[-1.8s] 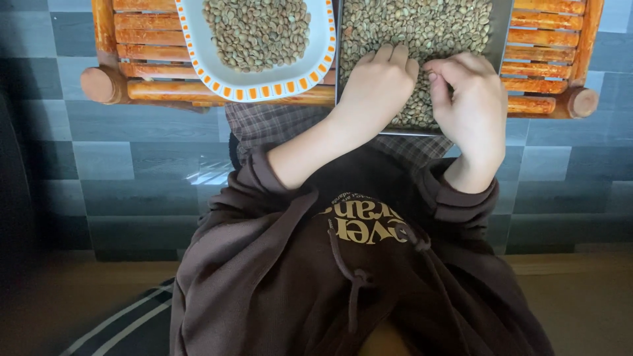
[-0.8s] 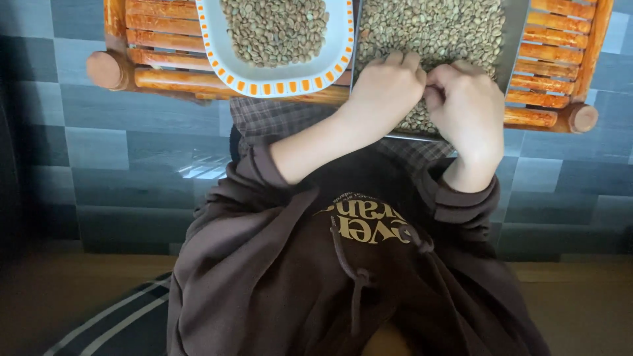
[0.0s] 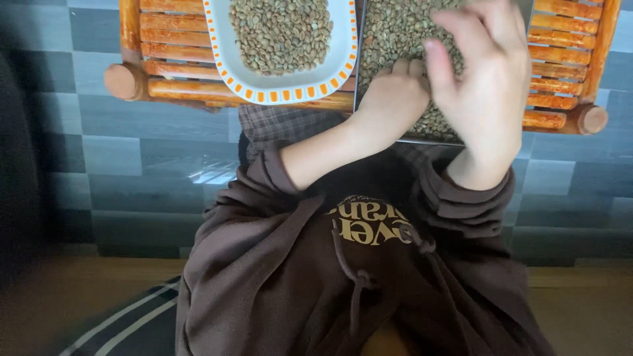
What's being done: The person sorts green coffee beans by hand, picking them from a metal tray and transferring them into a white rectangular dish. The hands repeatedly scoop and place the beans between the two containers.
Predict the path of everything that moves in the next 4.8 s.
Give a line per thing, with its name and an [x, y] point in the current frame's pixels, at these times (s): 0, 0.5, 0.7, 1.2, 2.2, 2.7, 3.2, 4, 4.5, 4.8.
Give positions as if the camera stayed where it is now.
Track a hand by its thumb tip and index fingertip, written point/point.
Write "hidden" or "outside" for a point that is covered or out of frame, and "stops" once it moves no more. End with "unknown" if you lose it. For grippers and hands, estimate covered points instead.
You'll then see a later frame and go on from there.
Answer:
left hand: [411, 90]/[411, 79] [332, 32]/[334, 0] [310, 32]/[308, 14] [408, 69]/[411, 54] [360, 67]/[371, 47] [405, 77]/[413, 69] [376, 61]/[401, 43] [378, 53]/[382, 45] [402, 62]/[407, 56] [381, 51]/[395, 33]
right hand: [429, 44]/[437, 17] [450, 95]/[445, 92] [454, 94]/[448, 91] [445, 13]/[453, 18] [415, 37]/[421, 4] [460, 80]/[457, 73] [457, 86]/[451, 85] [454, 78]/[446, 76] [480, 68]/[475, 61] [440, 44]/[435, 26]

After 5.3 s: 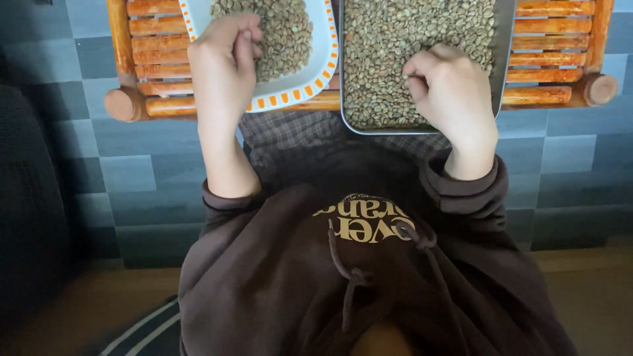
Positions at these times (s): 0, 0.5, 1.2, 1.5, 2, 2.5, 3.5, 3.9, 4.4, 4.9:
left hand: [241, 39]/[257, 22] [244, 52]/[246, 45] [262, 57]/[268, 50] [257, 57]/[262, 48] [249, 57]/[254, 47] [336, 69]/[344, 58] [378, 104]/[380, 101] [376, 96]/[371, 109] [286, 40]/[290, 31] [378, 75]/[387, 59]
right hand: [421, 79]/[413, 73] [420, 62]/[413, 56] [371, 63]/[364, 43] [416, 68]/[414, 52] [378, 100]/[369, 80] [419, 68]/[415, 66] [423, 102]/[418, 89] [422, 102]/[419, 91] [416, 39]/[420, 35] [412, 90]/[410, 79]

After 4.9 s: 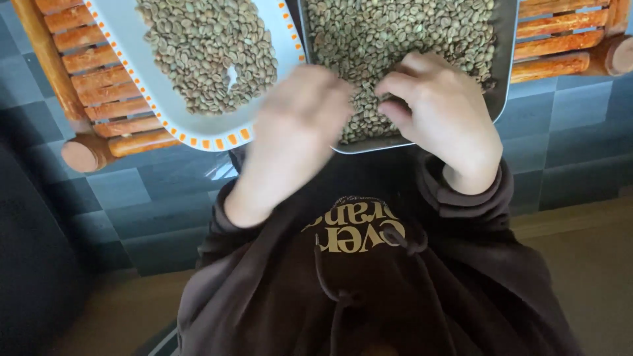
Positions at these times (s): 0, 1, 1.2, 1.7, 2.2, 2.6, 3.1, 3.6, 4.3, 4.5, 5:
left hand: [341, 108]/[347, 91] [351, 78]/[349, 62] [346, 95]/[347, 86] [357, 80]/[357, 74] [259, 74]/[261, 67] [302, 77]/[301, 63] [368, 54]/[370, 37] [351, 76]/[360, 70] [373, 55]/[376, 52] [357, 66]/[367, 46] [334, 60]/[327, 33]
right hand: [389, 103]/[385, 93] [380, 120]/[378, 107] [387, 104]/[388, 106] [388, 93]/[390, 86] [408, 70]/[409, 69] [376, 63]/[363, 36] [463, 68]/[459, 42] [476, 54]/[469, 40] [439, 74]/[435, 60] [416, 67]/[406, 59] [403, 63]/[397, 60]

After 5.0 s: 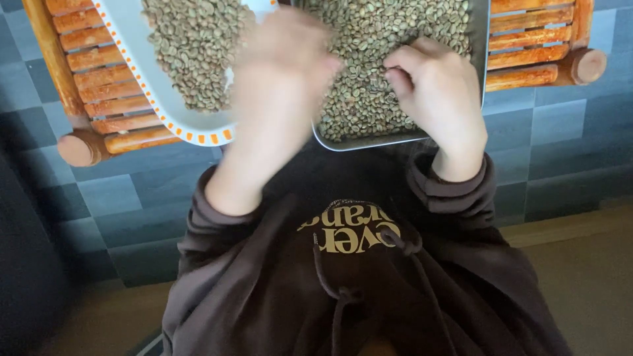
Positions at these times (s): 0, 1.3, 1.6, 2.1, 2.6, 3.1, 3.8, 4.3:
left hand: [337, 62]/[331, 37] [348, 60]/[352, 51] [356, 68]/[361, 55] [280, 57]/[274, 21] [355, 61]/[357, 47] [376, 91]/[380, 79] [360, 81]/[351, 76] [253, 62]/[262, 39]
right hand: [398, 70]/[393, 67] [397, 70]/[391, 65] [379, 30]/[374, 25] [382, 76]/[377, 61] [396, 34]/[391, 36] [410, 107]/[408, 90] [421, 69]/[407, 51] [395, 88]/[385, 79]

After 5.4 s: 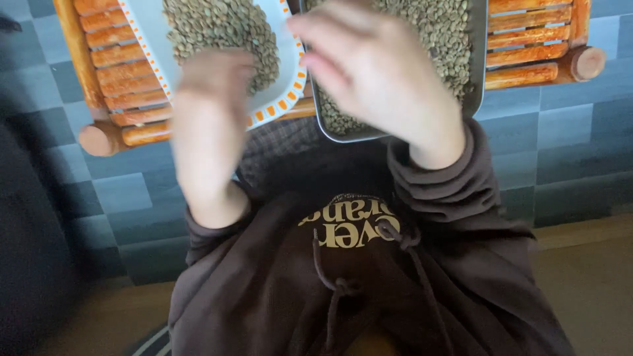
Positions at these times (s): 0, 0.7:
left hand: [243, 78]/[249, 58] [331, 69]/[339, 58]
right hand: [309, 56]/[291, 24] [424, 69]/[413, 50]

